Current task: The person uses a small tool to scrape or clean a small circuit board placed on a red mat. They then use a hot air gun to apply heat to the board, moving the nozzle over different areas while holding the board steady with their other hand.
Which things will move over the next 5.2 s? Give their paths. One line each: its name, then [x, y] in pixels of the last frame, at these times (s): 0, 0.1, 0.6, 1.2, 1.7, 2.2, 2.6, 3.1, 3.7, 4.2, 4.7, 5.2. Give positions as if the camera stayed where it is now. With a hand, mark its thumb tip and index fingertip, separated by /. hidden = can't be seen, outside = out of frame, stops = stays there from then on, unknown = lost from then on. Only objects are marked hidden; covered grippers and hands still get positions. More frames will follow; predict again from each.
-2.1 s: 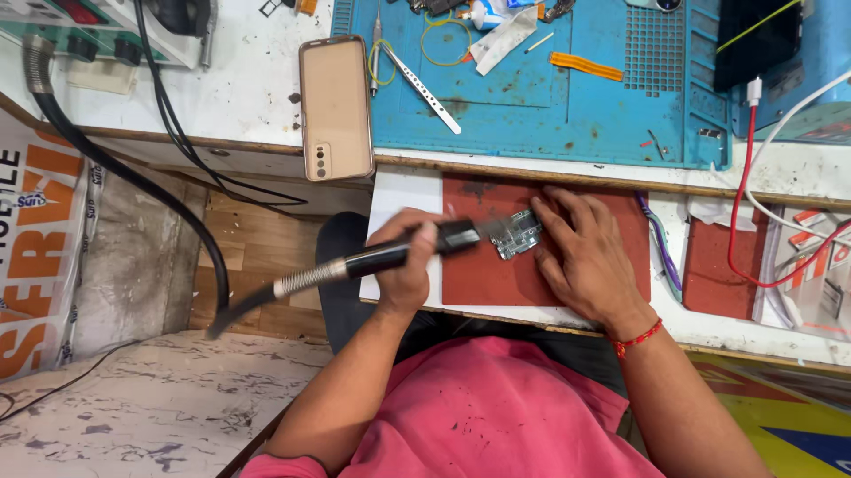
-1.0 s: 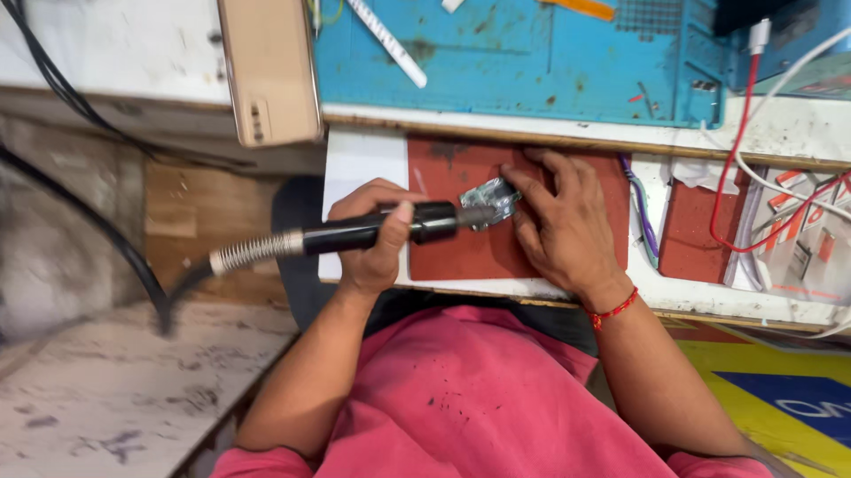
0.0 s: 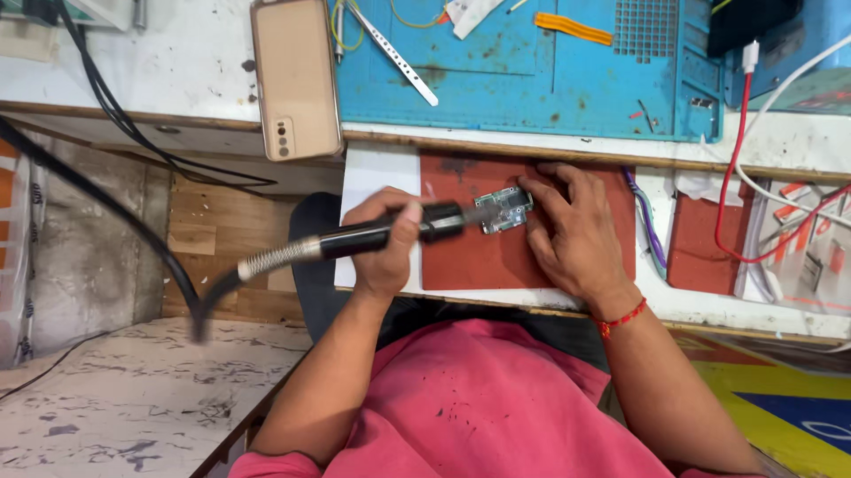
black hot air gun: [380, 234] [378, 231] [376, 223] [399, 241] [397, 244] [392, 247] [392, 238] [388, 238] [387, 231] [387, 227] [390, 232] [393, 239]
left hand: [414, 210]/[426, 209] [409, 204]/[419, 208] [406, 191]/[415, 197] [436, 223]/[440, 216] [438, 225]/[440, 219] [430, 228]/[435, 224] [430, 215]/[431, 213] [424, 216]/[428, 219] [421, 205]/[424, 196] [424, 206]/[425, 194] [428, 213]/[430, 202] [435, 218]/[437, 211]

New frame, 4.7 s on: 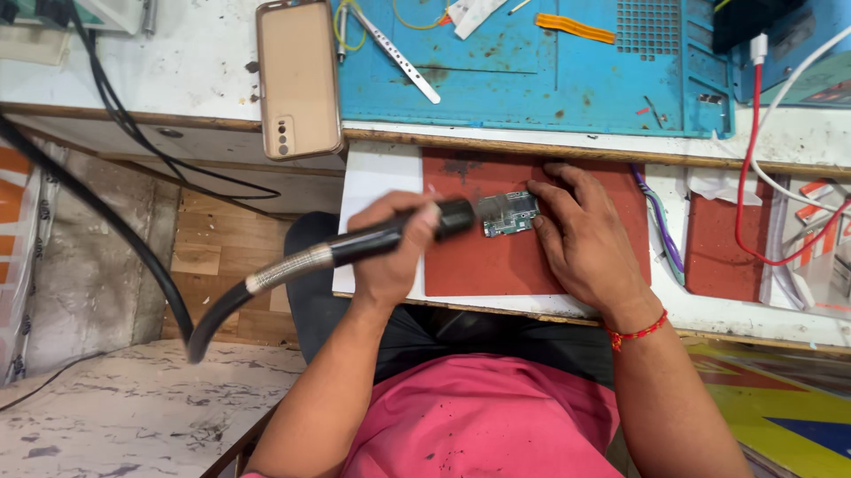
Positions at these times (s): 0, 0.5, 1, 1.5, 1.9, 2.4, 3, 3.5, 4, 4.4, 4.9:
black hot air gun: [391, 235] [394, 241] [402, 242] [404, 242] [395, 238] [394, 243] [378, 247] [389, 252] [386, 257] [385, 254] [390, 249]
left hand: [431, 215]/[433, 204] [438, 219]/[441, 213] [446, 227]/[446, 214] [450, 228]/[448, 219] [439, 218]/[438, 212] [439, 224]/[437, 212] [416, 223]/[420, 212] [434, 232]/[437, 218] [431, 237]/[428, 225] [428, 236]/[429, 226] [431, 226]/[430, 215]
right hand: [539, 219]/[533, 183] [540, 219]/[534, 184] [540, 219]/[531, 183] [538, 217]/[529, 181] [540, 218]/[534, 181] [535, 218]/[529, 181] [533, 221]/[512, 188] [534, 225]/[511, 189] [529, 221]/[509, 189] [535, 220]/[514, 187] [540, 218]/[517, 183]

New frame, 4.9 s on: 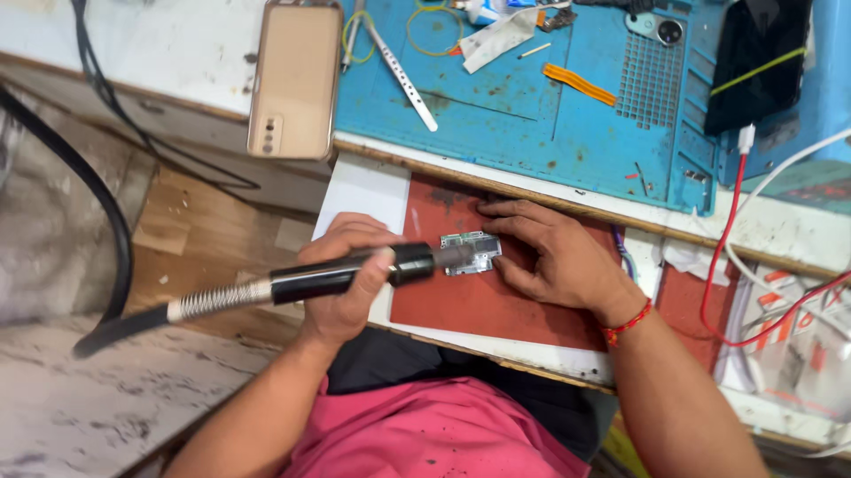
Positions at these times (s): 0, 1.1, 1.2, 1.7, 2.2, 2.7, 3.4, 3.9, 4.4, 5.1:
black hot air gun: [343, 274] [326, 277] [316, 268] [305, 272] [313, 268] [333, 281] [337, 276] [341, 276] stops
left hand: [390, 258]/[391, 245] [377, 268]/[381, 253] [362, 250]/[369, 242] [351, 249]/[365, 242] [359, 248]/[366, 236] [381, 275]/[390, 257] [386, 269]/[387, 253] [392, 273]/[394, 257] [393, 286]/[400, 263] [392, 280]/[398, 257]

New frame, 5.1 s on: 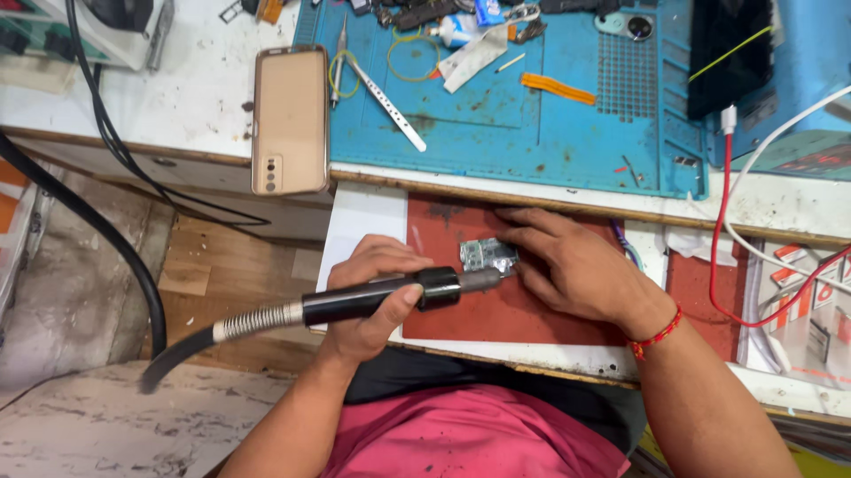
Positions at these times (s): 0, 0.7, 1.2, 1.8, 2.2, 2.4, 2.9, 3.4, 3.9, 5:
black hot air gun: [372, 297] [379, 298] [373, 294] [377, 295] [362, 280] [369, 293] [369, 284] [374, 287] [384, 294] [370, 290]
small green circuit board: [488, 256] [496, 269] stops
left hand: [420, 291]/[423, 268] [427, 296]/[428, 271] [423, 285]/[424, 267] [424, 293]/[426, 273] [403, 261]/[401, 244] [417, 282]/[421, 269] [413, 269]/[410, 249] [417, 281]/[416, 253] [431, 294]/[430, 268] [413, 278]/[413, 262]
right hand: [523, 267]/[501, 232] [527, 283]/[526, 244] [526, 280]/[520, 240] [527, 278]/[523, 240] [529, 273]/[529, 241] [532, 273]/[531, 239] [529, 278]/[527, 244] stops

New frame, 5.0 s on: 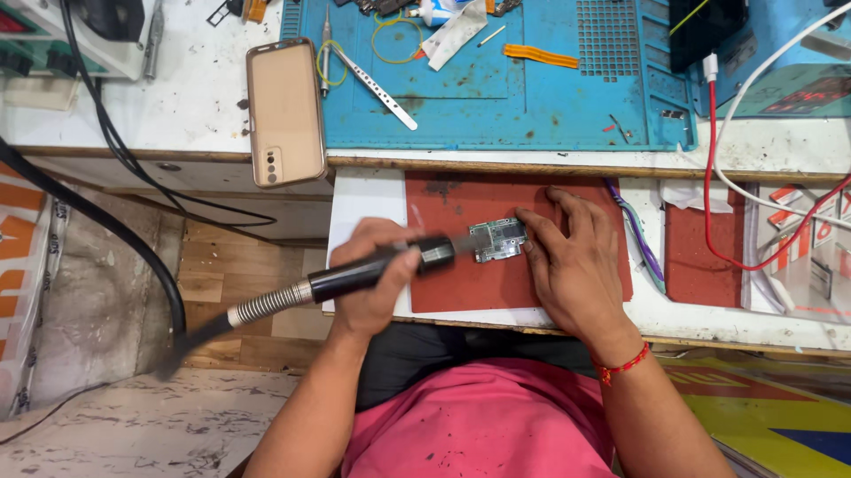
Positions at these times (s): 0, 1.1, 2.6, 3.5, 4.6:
left hand: [414, 254]/[413, 240] [430, 266]/[428, 243] [420, 262]/[418, 244] [415, 250]/[412, 233] [416, 249]/[412, 231]

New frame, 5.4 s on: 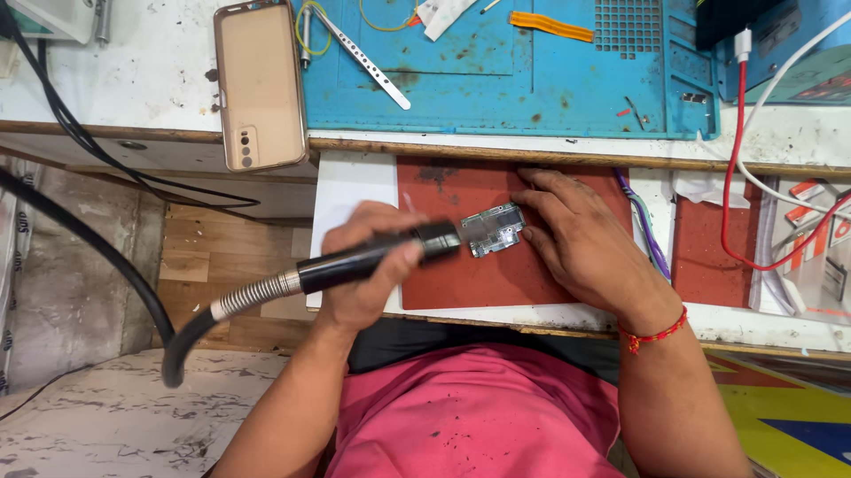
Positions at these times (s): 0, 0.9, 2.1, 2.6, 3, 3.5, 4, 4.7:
left hand: [415, 249]/[413, 228] [410, 233]/[404, 211] [410, 241]/[406, 218] stops
right hand: [524, 235]/[516, 193] [532, 239]/[531, 202] [528, 236]/[522, 198] [531, 237]/[528, 198] [533, 237]/[527, 198] [531, 227]/[522, 191] stops

